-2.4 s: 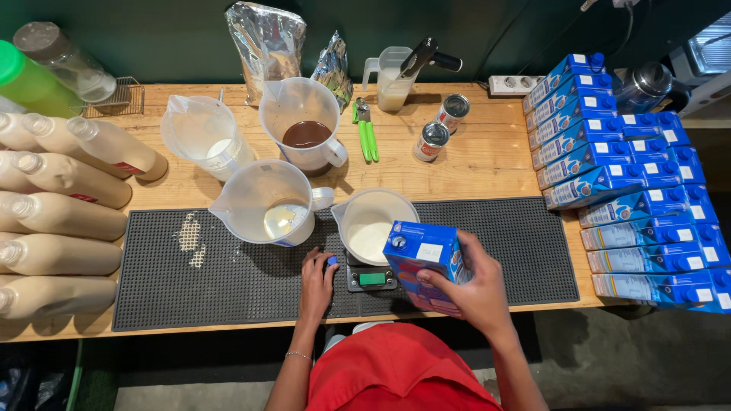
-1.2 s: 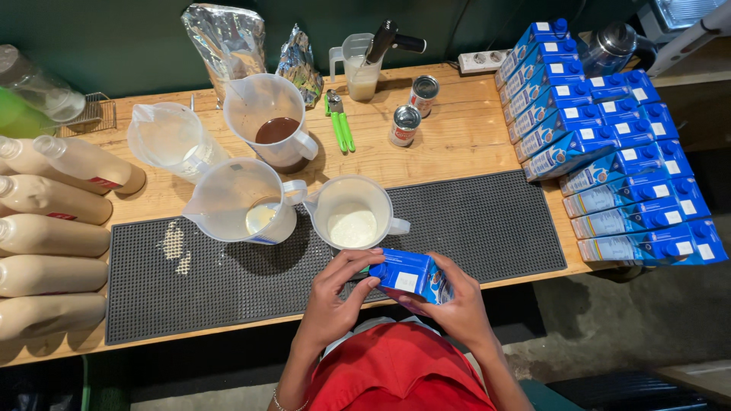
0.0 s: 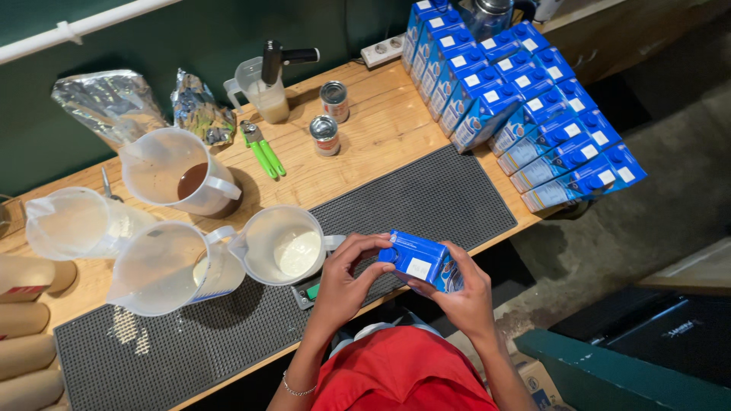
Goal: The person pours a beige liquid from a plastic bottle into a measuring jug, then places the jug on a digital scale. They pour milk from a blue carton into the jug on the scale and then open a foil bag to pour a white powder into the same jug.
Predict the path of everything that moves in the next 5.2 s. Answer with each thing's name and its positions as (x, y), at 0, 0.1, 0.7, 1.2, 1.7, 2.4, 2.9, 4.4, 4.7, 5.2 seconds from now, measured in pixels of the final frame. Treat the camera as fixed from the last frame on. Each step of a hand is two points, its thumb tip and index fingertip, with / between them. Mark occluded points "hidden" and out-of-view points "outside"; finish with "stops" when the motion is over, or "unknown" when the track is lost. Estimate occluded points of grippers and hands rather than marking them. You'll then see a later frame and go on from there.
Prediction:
blue milk carton: (420, 261) (433, 258) (484, 217) (493, 176) (490, 180) (482, 181) stops
small blue screw cap: (388, 256) (403, 248) (469, 198) hidden hidden (487, 162) stops
left hand: (392, 263)/(390, 245) (410, 255)/(406, 238) (480, 200)/(478, 187) (498, 161)/(505, 147) (495, 165)/(503, 153) (446, 222)/(443, 202) (316, 304)/(316, 292) (284, 304)/(283, 291) stops
right hand: (413, 285)/(439, 246) (424, 276)/(453, 241) (476, 225)/(506, 201) (480, 183)/(507, 173) (474, 188)/(501, 175) (450, 236)/(460, 228) (346, 274)/(347, 264) (338, 263)/(340, 255) stops

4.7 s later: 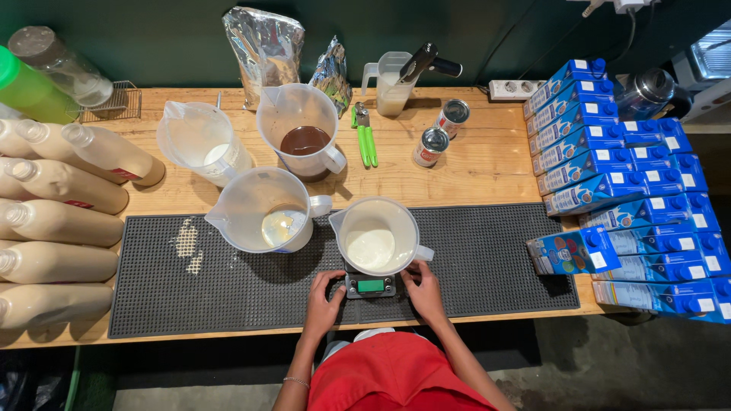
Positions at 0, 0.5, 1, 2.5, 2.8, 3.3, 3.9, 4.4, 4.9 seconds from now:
small crumpled silver foil bag: (331, 75) (331, 75) (331, 75) (339, 80) (340, 66) (383, 56) (429, 188) (427, 213) (430, 221)
left hand: (341, 287)/(344, 274) (341, 286)/(344, 271) (320, 281)/(324, 270) (334, 68)/(329, 70) (336, 53)/(331, 58) (377, 36)/(379, 41) (394, 204)/(401, 191) (395, 236)/(391, 237) (374, 241)/(374, 244)
right hand: (403, 271)/(405, 262) (403, 271)/(408, 262) (426, 260)/(425, 244) (361, 113)/(367, 91) (368, 113)/(372, 92) (413, 79)/(395, 79) (486, 167)/(448, 166) (488, 201)/(459, 200) (503, 195)/(472, 194)

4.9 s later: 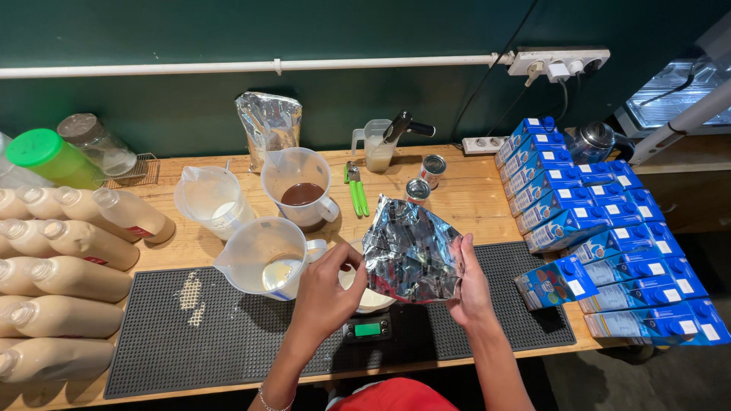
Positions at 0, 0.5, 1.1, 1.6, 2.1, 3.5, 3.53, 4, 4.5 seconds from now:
small crumpled silver foil bag: (411, 251) (415, 250) (410, 254) (397, 259) (397, 260) (420, 243) (420, 244) (413, 250) (409, 252)
left hand: (362, 269)/(361, 271) (371, 270)/(368, 276) (364, 248)/(359, 233) (368, 220)/(359, 239) (367, 223)/(355, 243) (361, 238)/(358, 217) (361, 239)/(358, 218) (354, 251)/(350, 228) (350, 255)/(344, 231)
right hand: (468, 223)/(448, 229) (477, 236)/(441, 234) (470, 240)/(458, 249) (453, 246)/(445, 244) (455, 244)/(446, 246) (482, 230)/(480, 218) (479, 230)/(477, 219) (467, 235)/(471, 219) (454, 239)/(461, 220)

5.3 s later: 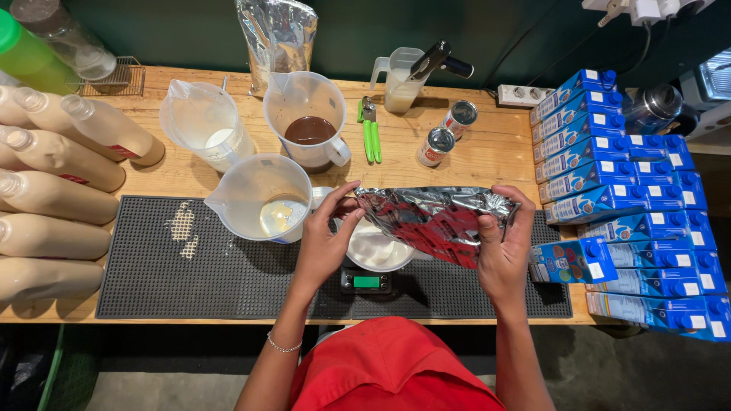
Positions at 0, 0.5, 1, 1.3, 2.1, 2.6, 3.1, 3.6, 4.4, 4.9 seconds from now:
small crumpled silver foil bag: (434, 223) (431, 222) (430, 221) (427, 221) (425, 223) (424, 223) (417, 223) (412, 220) (406, 219) (402, 216)
left hand: (360, 212)/(357, 181) (361, 212)/(357, 183) (360, 215)/(356, 190) (359, 217)/(354, 193) (358, 219)/(351, 197) (358, 221)/(352, 200) (358, 222)/(355, 200) (349, 222)/(345, 203) (346, 223)/(341, 205) (342, 220)/(338, 206)
right hand: (488, 215)/(501, 191) (485, 214)/(498, 189) (481, 207)/(490, 183) (477, 206)/(485, 183) (453, 212)/(479, 176) (452, 216)/(475, 183) (442, 219)/(464, 187) (441, 235)/(463, 184) (439, 244)/(459, 181) (467, 245)/(469, 197)

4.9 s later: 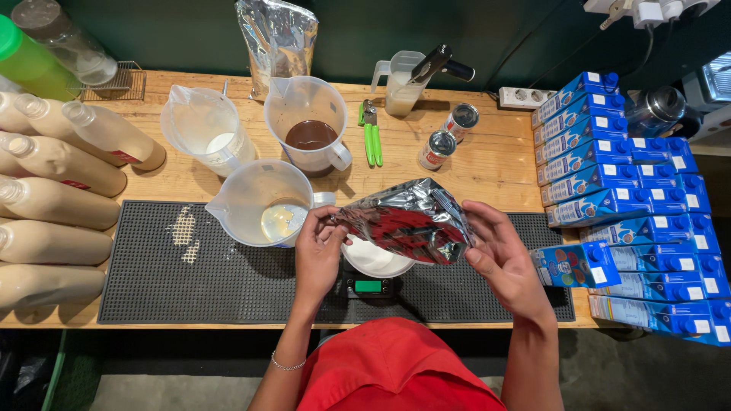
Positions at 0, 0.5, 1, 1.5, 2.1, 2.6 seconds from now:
small crumpled silver foil bag: (403, 220) (406, 221) (408, 217) (412, 216) (408, 215) (419, 213)
right hand: (468, 250)/(470, 202) (471, 246)/(474, 235) (491, 223)/(487, 225) (501, 220)/(496, 223) (493, 219)/(492, 217) (515, 211)/(510, 213)

